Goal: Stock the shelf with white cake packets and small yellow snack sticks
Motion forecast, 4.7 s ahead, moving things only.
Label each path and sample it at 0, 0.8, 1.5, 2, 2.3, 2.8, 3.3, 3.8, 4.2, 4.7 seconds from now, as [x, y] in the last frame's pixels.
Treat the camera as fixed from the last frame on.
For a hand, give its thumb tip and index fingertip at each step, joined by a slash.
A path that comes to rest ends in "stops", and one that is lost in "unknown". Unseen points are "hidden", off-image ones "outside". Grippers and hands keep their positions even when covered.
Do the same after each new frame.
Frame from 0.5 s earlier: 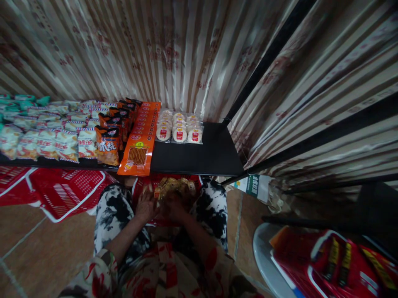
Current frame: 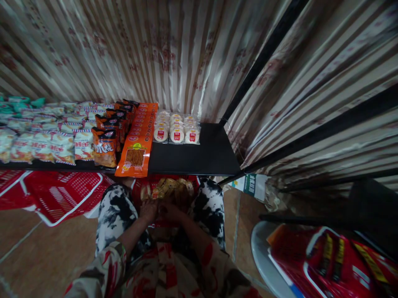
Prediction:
white cake packet with red label: hidden [162, 194] [166, 193] [170, 193] [170, 186] [172, 179] [173, 179] [175, 184] [179, 179] [181, 168]
left hand: [157, 209]/[160, 201] [155, 190]/[156, 191] unknown
right hand: [162, 214]/[157, 212] [169, 196]/[167, 190] unknown

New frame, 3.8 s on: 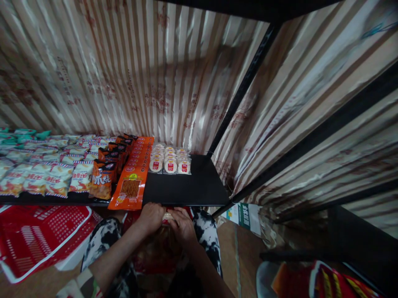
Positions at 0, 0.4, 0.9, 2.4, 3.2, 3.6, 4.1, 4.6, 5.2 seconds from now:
white cake packet with red label: [168, 216] [172, 211] [174, 198] [172, 173] stops
left hand: [164, 215]/[163, 218] [167, 203]/[171, 193] [167, 206]/[165, 193] [166, 178]/[166, 170] [166, 179]/[167, 172] [164, 183]/[168, 177] [156, 215]/[162, 216] [140, 247]/[141, 249] [152, 227]/[156, 230]
right hand: [169, 219]/[165, 211] [175, 210]/[173, 206] [178, 198]/[177, 195] [177, 179]/[178, 170] [176, 181]/[174, 173] [178, 182]/[173, 177] [165, 212]/[159, 205] [146, 255]/[139, 253] [159, 232]/[157, 234]

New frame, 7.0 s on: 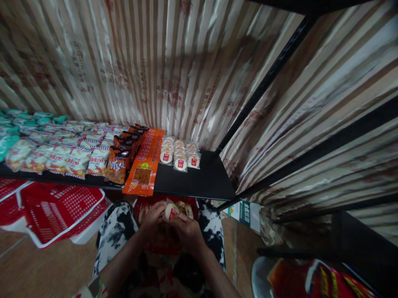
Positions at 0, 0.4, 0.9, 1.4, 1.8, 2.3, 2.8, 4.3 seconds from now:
white cake packet with red label: [171, 213] [170, 212] [169, 212] [174, 210] [174, 205] [178, 196] [179, 188] [195, 170]
left hand: [166, 204]/[168, 204] [167, 208]/[167, 204] [167, 208]/[169, 203] [171, 205]/[172, 200] [172, 198]/[168, 197] [170, 194]/[170, 190] [171, 190]/[171, 185] [192, 173]/[190, 166]
right hand: [172, 223]/[169, 226] [173, 224]/[170, 227] [182, 213]/[181, 205] [180, 212]/[177, 213] [179, 210]/[177, 207] [184, 199]/[181, 198] [184, 190]/[182, 187] [200, 173]/[199, 170]

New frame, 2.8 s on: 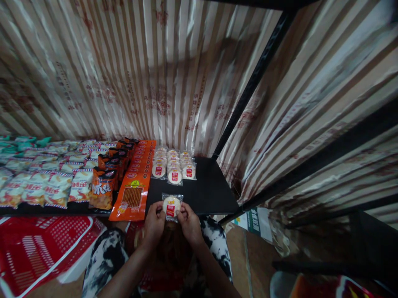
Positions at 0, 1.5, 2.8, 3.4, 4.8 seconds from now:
white cake packet with red label: [172, 207] [190, 183] [190, 179] stops
left hand: [163, 211]/[164, 204] [186, 187]/[184, 179] [188, 185]/[187, 177] [187, 186]/[188, 178] [174, 186]/[172, 178]
right hand: [177, 210]/[176, 206] [195, 185]/[194, 182] [196, 181]/[195, 178] [195, 181]/[195, 177] [194, 185]/[193, 179]

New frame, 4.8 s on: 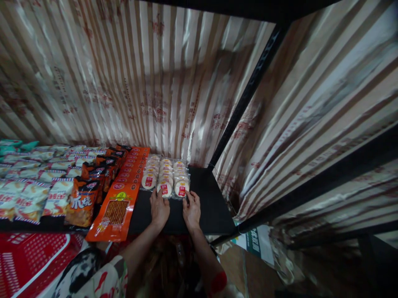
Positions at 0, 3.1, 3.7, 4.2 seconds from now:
left hand: [164, 199]/[162, 190] [133, 276]/[137, 273] [144, 289]/[147, 275] [145, 280]/[149, 269]
right hand: [186, 199]/[185, 191] [135, 280]/[133, 274] [155, 280]/[149, 265] [158, 270]/[156, 262]

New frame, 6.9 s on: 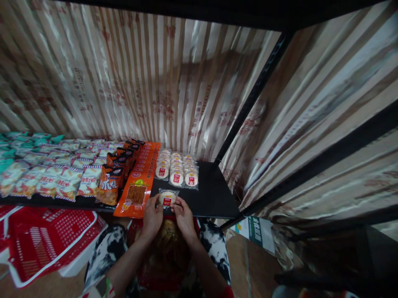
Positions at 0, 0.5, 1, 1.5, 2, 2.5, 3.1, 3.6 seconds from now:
white cake packet with red label: [167, 199] [164, 192] [163, 183] [161, 177] stops
left hand: [159, 205]/[160, 196] [159, 199]/[159, 189] [160, 189]/[158, 181] [160, 183]/[157, 176] [160, 181]/[157, 175] [161, 181]/[157, 175] [161, 182]/[160, 176] [164, 194]/[167, 186]
right hand: [174, 205]/[174, 198] [171, 198]/[170, 190] [168, 190]/[169, 182] [165, 186]/[166, 177] [164, 187]/[165, 175] [162, 188]/[162, 178] [161, 190]/[160, 180] unknown

